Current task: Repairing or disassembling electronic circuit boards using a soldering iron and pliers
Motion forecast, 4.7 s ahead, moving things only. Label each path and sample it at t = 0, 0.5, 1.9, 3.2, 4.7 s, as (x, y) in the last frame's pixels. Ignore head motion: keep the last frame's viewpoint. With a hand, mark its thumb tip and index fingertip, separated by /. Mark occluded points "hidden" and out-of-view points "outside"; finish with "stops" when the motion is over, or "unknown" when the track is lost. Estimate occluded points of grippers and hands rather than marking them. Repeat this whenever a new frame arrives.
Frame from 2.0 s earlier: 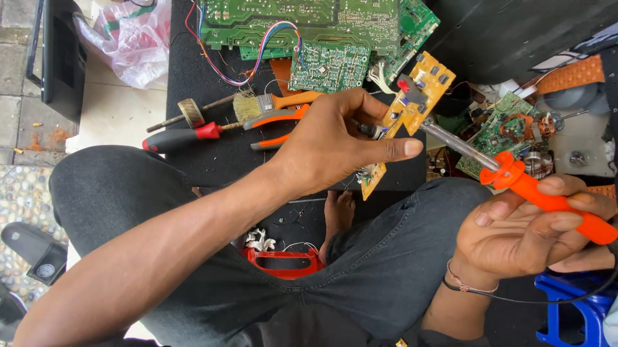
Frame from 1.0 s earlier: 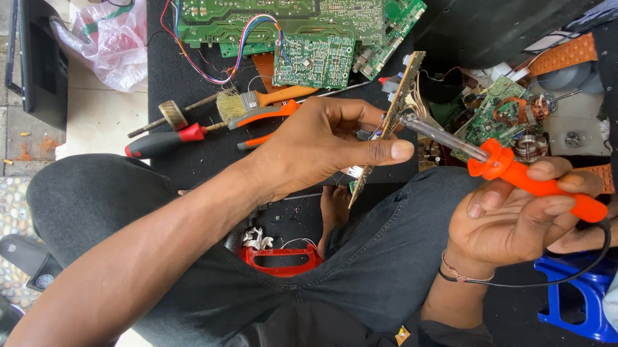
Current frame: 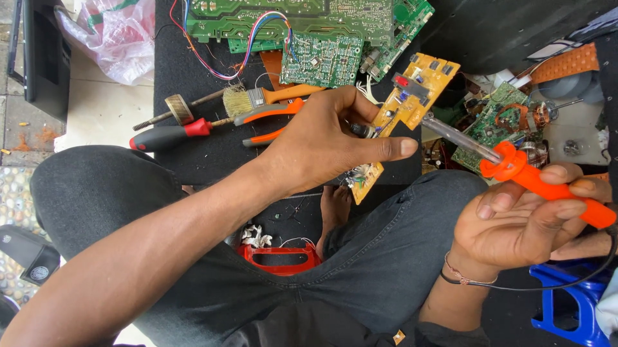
long yellow and green circuit board: (402, 118) (399, 114) (397, 131) (394, 130) (398, 118)
orange-handled soldering iron: (517, 169) (515, 166) (513, 182) (506, 176) (512, 174)
left hand: (408, 148)/(381, 129) (408, 144)/(370, 125) (407, 168)/(415, 172) (408, 160)/(406, 148) (414, 145)/(388, 154)
right hand: (569, 208)/(571, 184) (569, 204)/(571, 182) (562, 220)/(573, 204) (555, 204)/(564, 189) (558, 210)/(565, 194)

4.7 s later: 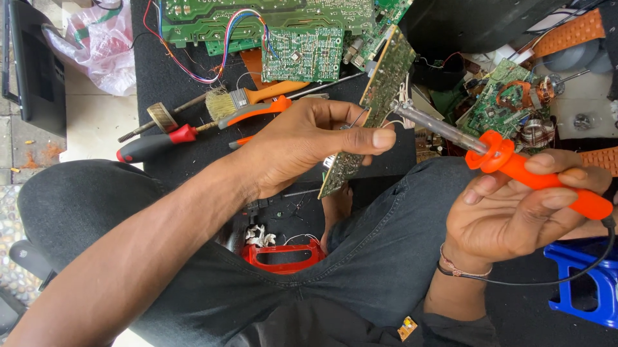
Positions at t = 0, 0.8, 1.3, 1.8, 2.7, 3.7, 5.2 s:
orange-handled soldering iron: (503, 159) (497, 165) (501, 175) (502, 183) (490, 177) (489, 168) (507, 163)
left hand: (390, 139)/(367, 149) (383, 150)/(326, 138) (382, 157)/(394, 160) (386, 161)/(395, 163) (389, 151)/(390, 141) (390, 154)/(395, 140) (390, 148)/(399, 134)
right hand: (553, 195)/(560, 177) (541, 196)/(559, 182) (551, 210)/(559, 200) (546, 220)/(555, 206) (540, 208)/(543, 199) (548, 201)/(545, 181) (567, 195)/(561, 169)

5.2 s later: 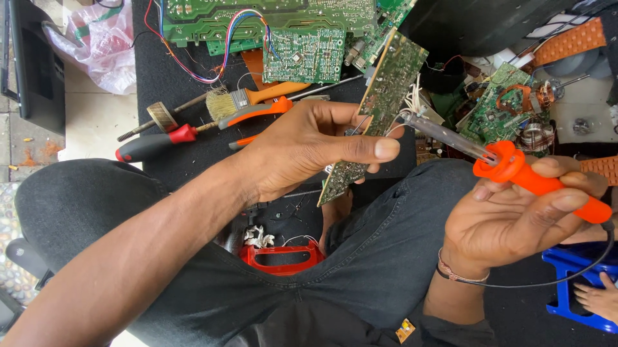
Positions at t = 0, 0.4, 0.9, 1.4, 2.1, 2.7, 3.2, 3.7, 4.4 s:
long yellow and green circuit board: (377, 116) (377, 120) (371, 119) (370, 119) (366, 117) (367, 122) (366, 125) (368, 116) (367, 113)
orange-handled soldering iron: (508, 167) (499, 177) (487, 182) (480, 188) (480, 178) (484, 172) (483, 162) (476, 147) (474, 145)
left hand: (391, 150)/(400, 136) (391, 156)/(401, 142) (389, 153)/(392, 147) (389, 153)/(389, 147) (386, 148)/(384, 142) (387, 149)/(378, 140) (387, 146)/(373, 133) (388, 136)/(357, 127) (385, 133)/(357, 124)
right hand: (569, 200)/(562, 174) (556, 217)/(559, 193) (530, 220)/(541, 213) (502, 239)/(542, 228) (508, 218)/(540, 215) (524, 207)/(543, 200) (530, 191)/(540, 176) (528, 176)/(529, 157) (527, 169)/(528, 149)

